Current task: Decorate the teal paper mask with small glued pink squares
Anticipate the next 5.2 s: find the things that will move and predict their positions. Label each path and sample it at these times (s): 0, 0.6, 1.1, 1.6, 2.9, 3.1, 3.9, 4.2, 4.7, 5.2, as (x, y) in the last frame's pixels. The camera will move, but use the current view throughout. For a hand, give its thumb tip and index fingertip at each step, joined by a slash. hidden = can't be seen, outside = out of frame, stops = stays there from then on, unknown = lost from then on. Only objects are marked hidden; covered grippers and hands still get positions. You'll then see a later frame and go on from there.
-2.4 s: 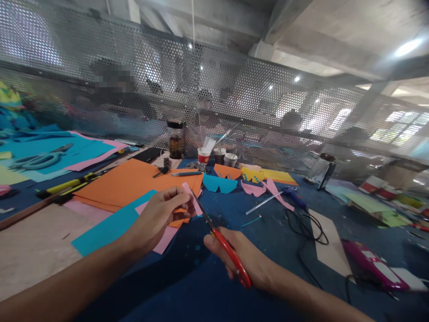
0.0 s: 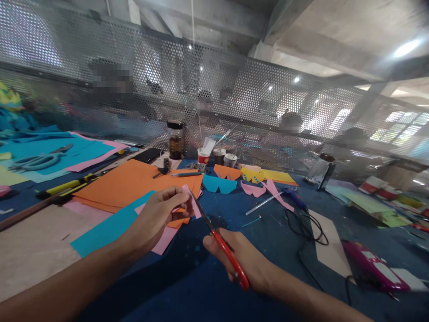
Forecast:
red and yellow scissors: (217, 238) (218, 239) (218, 239) (218, 238) (218, 239) (218, 239) (218, 239) (218, 237) (231, 217) (240, 210)
narrow pink paper strip: (193, 202) (195, 204) (195, 204) (195, 205) (197, 209) (197, 209) (197, 209) (199, 211) (205, 219) (209, 216)
left hand: (195, 193)/(190, 205) (195, 195)/(192, 208) (195, 195)/(191, 209) (195, 195)/(191, 209) (196, 197)/(191, 208) (196, 197)/(191, 207) (196, 197)/(191, 208) (196, 199)/(193, 206) (205, 210)/(202, 214) (203, 205)/(199, 210)
right hand: (204, 238)/(222, 257) (204, 238)/(222, 257) (205, 237)/(222, 258) (206, 236)/(224, 257) (206, 237)/(222, 259) (205, 237)/(222, 258) (206, 238)/(223, 259) (206, 236)/(220, 257) (208, 233)/(219, 232) (217, 219)/(225, 220)

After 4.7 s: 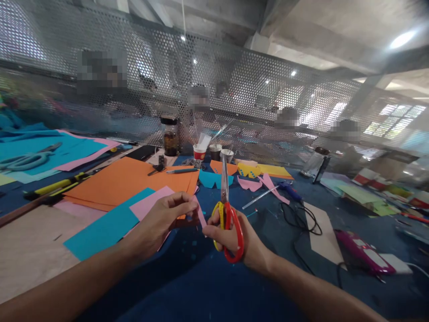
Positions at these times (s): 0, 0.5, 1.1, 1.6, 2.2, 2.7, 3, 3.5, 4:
red and yellow scissors: (227, 211) (235, 205) (247, 196) (247, 196) (248, 196) (242, 200) (239, 201) (237, 203) (241, 201)
narrow pink paper strip: (200, 215) (204, 211) (209, 203) (208, 201) (209, 199) (207, 208) (205, 236) (201, 244) (211, 215)
left hand: (200, 206)/(197, 210) (198, 200)/(194, 205) (196, 195)/(194, 206) (194, 194)/(195, 201) (194, 201)/(197, 198) (200, 204)/(200, 209) (211, 223)/(204, 229) (211, 231)/(203, 236) (208, 218)/(202, 227)
right hand: (203, 228)/(214, 226) (212, 214)/(221, 214) (223, 200)/(231, 204) (226, 199)/(230, 203) (226, 198)/(232, 203) (219, 205)/(226, 208) (213, 211)/(221, 210) (211, 217)/(220, 212) (217, 206)/(225, 208)

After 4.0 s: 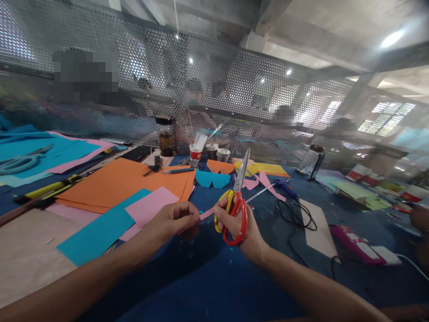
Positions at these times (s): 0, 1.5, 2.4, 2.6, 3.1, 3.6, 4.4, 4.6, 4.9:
red and yellow scissors: (237, 199) (246, 193) (241, 196) (239, 198) (237, 200) (225, 221) (223, 237) stops
narrow pink paper strip: (206, 214) (204, 212) (215, 210) (210, 215) (209, 216) (198, 195) (196, 199) stops
small pink paper rectangle: (151, 206) hidden (204, 228) stops
right hand: (213, 205)/(221, 206) (223, 198)/(232, 200) (219, 204)/(226, 206) (216, 208)/(224, 208) (215, 210)/(222, 211) (214, 225)/(218, 248) (212, 243)/(224, 249) stops

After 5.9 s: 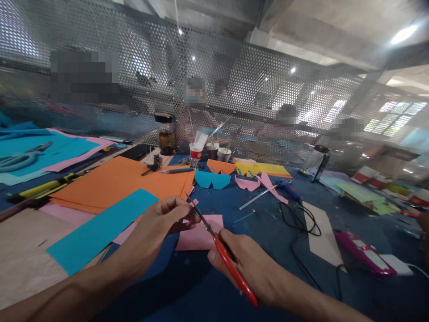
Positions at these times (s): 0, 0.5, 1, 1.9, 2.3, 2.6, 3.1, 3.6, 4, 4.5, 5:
red and yellow scissors: (221, 244) (220, 244) (221, 245) (238, 214) (248, 208) (246, 207) (225, 234) (223, 240) (225, 247) (224, 249) (229, 232)
narrow pink paper strip: (192, 204) (192, 204) (192, 204) (207, 217) (212, 231) (214, 229) (193, 203) (188, 204) (188, 205) (191, 209) (192, 213)
left hand: (196, 204)/(189, 220) (195, 204)/(190, 219) (195, 204)/(189, 219) (205, 217)/(201, 226) (215, 235)/(212, 237) (215, 236)/(211, 237) (195, 205)/(191, 214) (190, 203)/(190, 215) (190, 203)/(188, 215) (192, 208)/(189, 221) (198, 212)/(193, 219)
right hand: (210, 252)/(223, 261) (211, 255)/(224, 261) (210, 257)/(224, 263) (213, 233)/(226, 227) (220, 220)/(232, 215) (218, 220)/(231, 215) (212, 241)/(222, 252) (211, 252)/(222, 261) (208, 265)/(226, 265) (207, 266)/(227, 267) (214, 244)/(224, 251)

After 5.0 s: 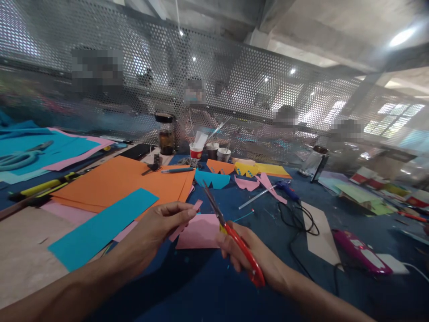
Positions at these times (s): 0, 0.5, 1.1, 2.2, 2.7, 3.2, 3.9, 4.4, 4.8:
red and yellow scissors: (229, 231) (233, 222) (235, 220) (233, 219) (234, 219) (225, 236) (223, 245) stops
narrow pink paper strip: (192, 212) (209, 224) (212, 235) (207, 219) (203, 215) (187, 196) (185, 195) stops
left hand: (197, 211)/(193, 218) (216, 223)/(210, 229) (218, 231)/(212, 237) (215, 227)/(211, 234) (214, 229)/(205, 238) (197, 206)/(194, 215) (195, 201)/(191, 212) stops
right hand: (214, 241)/(223, 249) (201, 241)/(216, 233) (211, 241)/(220, 231) (210, 242)/(220, 233) (210, 239)/(218, 234) (214, 245)/(222, 256) (210, 251)/(226, 263) stops

